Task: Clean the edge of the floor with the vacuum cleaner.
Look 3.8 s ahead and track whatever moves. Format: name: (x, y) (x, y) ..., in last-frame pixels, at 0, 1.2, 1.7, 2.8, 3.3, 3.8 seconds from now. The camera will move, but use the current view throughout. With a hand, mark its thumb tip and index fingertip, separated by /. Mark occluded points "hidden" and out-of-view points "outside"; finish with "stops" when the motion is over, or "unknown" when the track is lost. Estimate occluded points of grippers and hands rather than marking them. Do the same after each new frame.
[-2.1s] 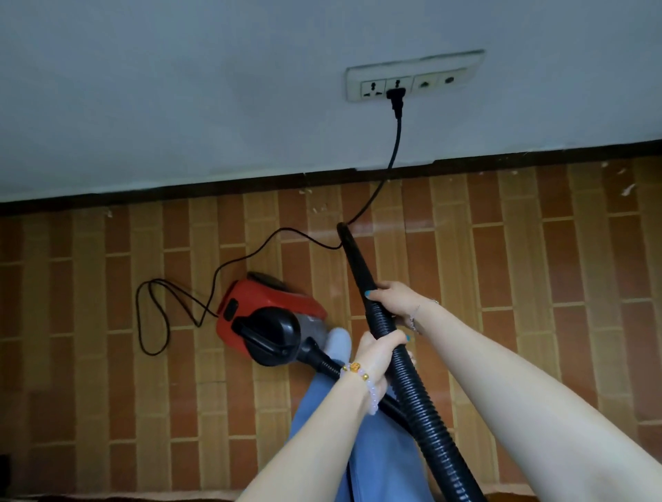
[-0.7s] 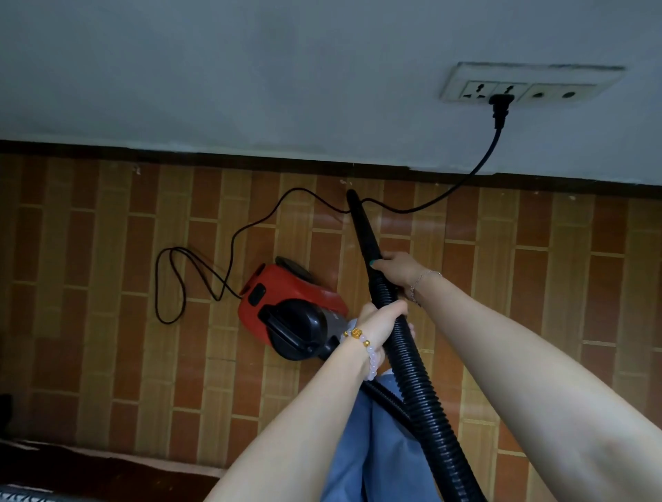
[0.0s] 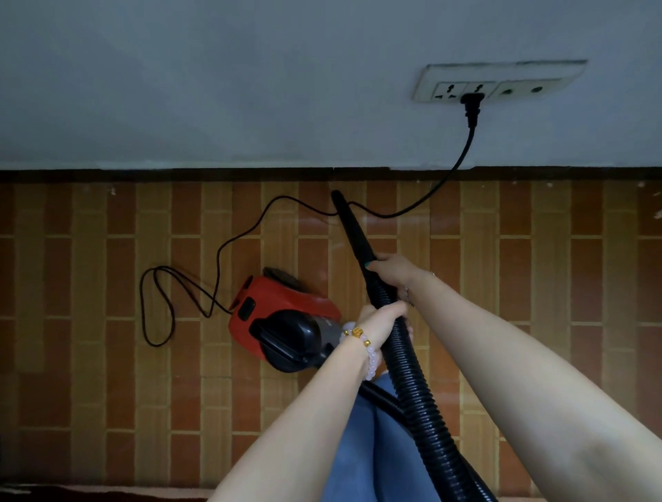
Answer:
black vacuum hose with crevice nozzle: (383, 298) (542, 306) (603, 317) (650, 275) (651, 274) outside
left hand: (407, 317)/(404, 315) (601, 332)/(586, 327) (659, 352)/(645, 343) outside outside outside
right hand: (365, 267)/(369, 258) (512, 259)/(507, 269) (571, 269)/(572, 282) (618, 234)/(619, 249) (639, 242)/(618, 249) (644, 241)/(660, 246)

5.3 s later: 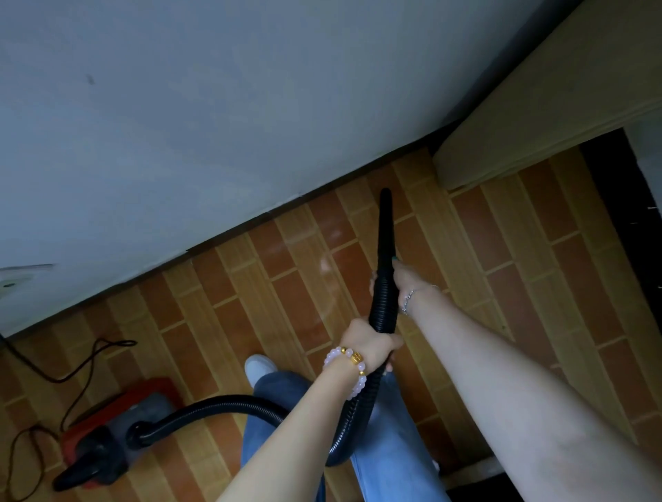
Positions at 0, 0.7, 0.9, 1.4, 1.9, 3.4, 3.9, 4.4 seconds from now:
black vacuum hose with crevice nozzle: (384, 305) (418, 305) (418, 306) (418, 287) (430, 238) (551, 158) (553, 170) (516, 216)
left hand: (395, 345)/(389, 341) (421, 343)/(408, 335) (425, 343)/(410, 335) (440, 324)/(432, 316) (438, 267)/(434, 261) (563, 181)/(543, 178) (557, 194)/(539, 191) (530, 247)/(519, 245)
right hand: (387, 258)/(377, 269) (421, 250)/(410, 269) (410, 253)/(408, 270) (411, 227)/(407, 245) (433, 189)/(423, 206) (554, 119)/(540, 127) (556, 126)/(549, 126) (507, 171)/(499, 176)

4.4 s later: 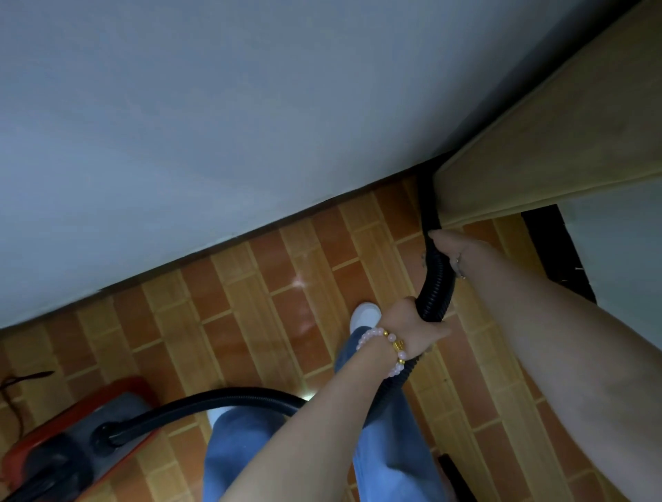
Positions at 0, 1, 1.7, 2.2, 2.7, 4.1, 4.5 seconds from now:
black vacuum hose with crevice nozzle: (437, 288) (180, 415) (79, 439) (35, 477) outside outside outside
left hand: (445, 327)/(433, 325) (153, 487)/(147, 484) (48, 498)/outside outside outside outside outside
right hand: (432, 237)/(428, 238) (201, 344)/(222, 321) (104, 369)/(142, 341) (41, 422)/(84, 374) outside/(10, 413) (15, 453)/(41, 405) (54, 443)/(88, 398)

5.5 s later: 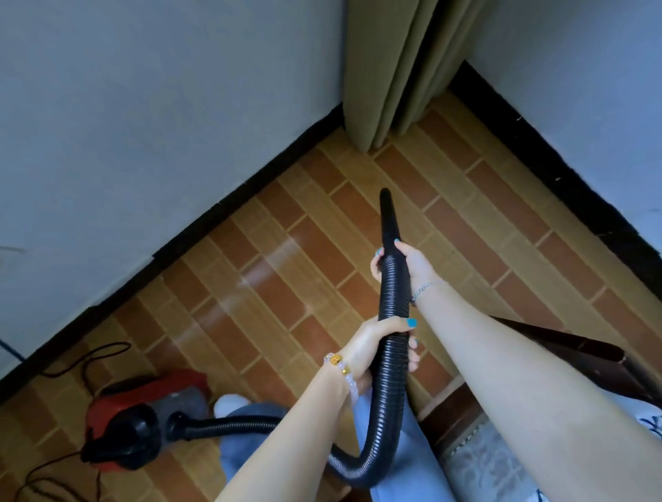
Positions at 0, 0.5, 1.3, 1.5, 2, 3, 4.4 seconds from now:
black vacuum hose with crevice nozzle: (394, 300) (498, 230) (496, 160) (476, 143) (473, 98) (524, 161) outside
left hand: (419, 329)/(409, 329) (502, 267)/(493, 261) (506, 179)/(507, 172) (492, 150)/(495, 144) (490, 104)/(486, 103) (541, 169)/(537, 167) outside

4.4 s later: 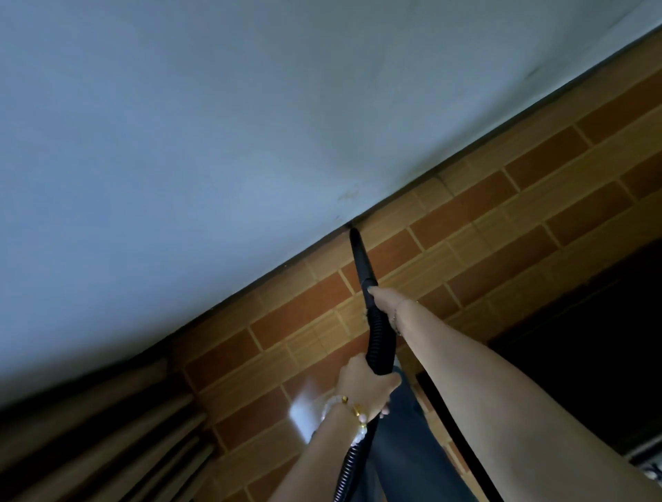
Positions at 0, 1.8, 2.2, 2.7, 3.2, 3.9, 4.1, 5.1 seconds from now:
black vacuum hose with crevice nozzle: (381, 342) (413, 258) (439, 241) (479, 249) (524, 232) (566, 188) (557, 194) (516, 186)
left hand: (391, 381)/(386, 376) (406, 283)/(401, 277) (445, 269)/(443, 263) (477, 297)/(468, 289) (533, 267)/(533, 263) (603, 203)/(591, 203) (605, 198)/(592, 202) (542, 187)/(522, 191)
right hand: (372, 291)/(365, 297) (431, 219)/(418, 233) (454, 205)/(444, 207) (496, 199)/(482, 200) (534, 177)/(516, 181) (567, 143)/(550, 152) (547, 154)/(527, 165) (530, 141)/(514, 154)

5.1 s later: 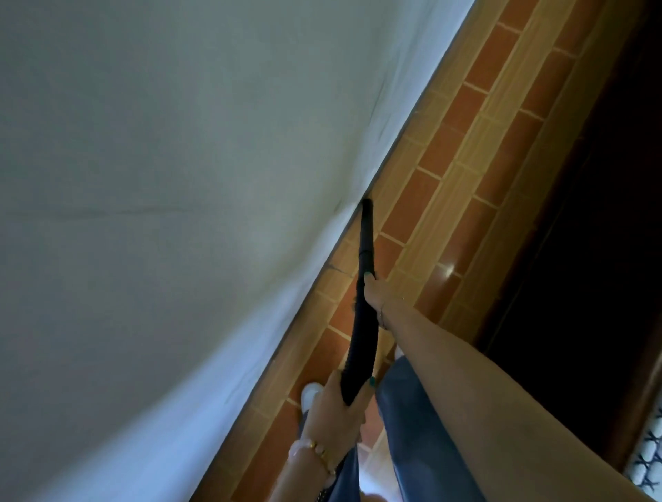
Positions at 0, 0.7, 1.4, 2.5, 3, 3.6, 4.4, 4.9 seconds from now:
black vacuum hose with crevice nozzle: (363, 342) (419, 272) (446, 203) (406, 306) (349, 395) outside outside outside
left hand: (369, 375)/(360, 372) (434, 287)/(422, 302) (466, 208)/(458, 228) (427, 324)/(418, 349) (363, 419)/(354, 453) outside outside outside
right hand: (363, 273)/(361, 276) (415, 235)/(416, 230) (440, 171)/(435, 174) (401, 271)/(405, 262) (347, 341)/(344, 347) (272, 463)/(284, 469) outside/(303, 462) outside

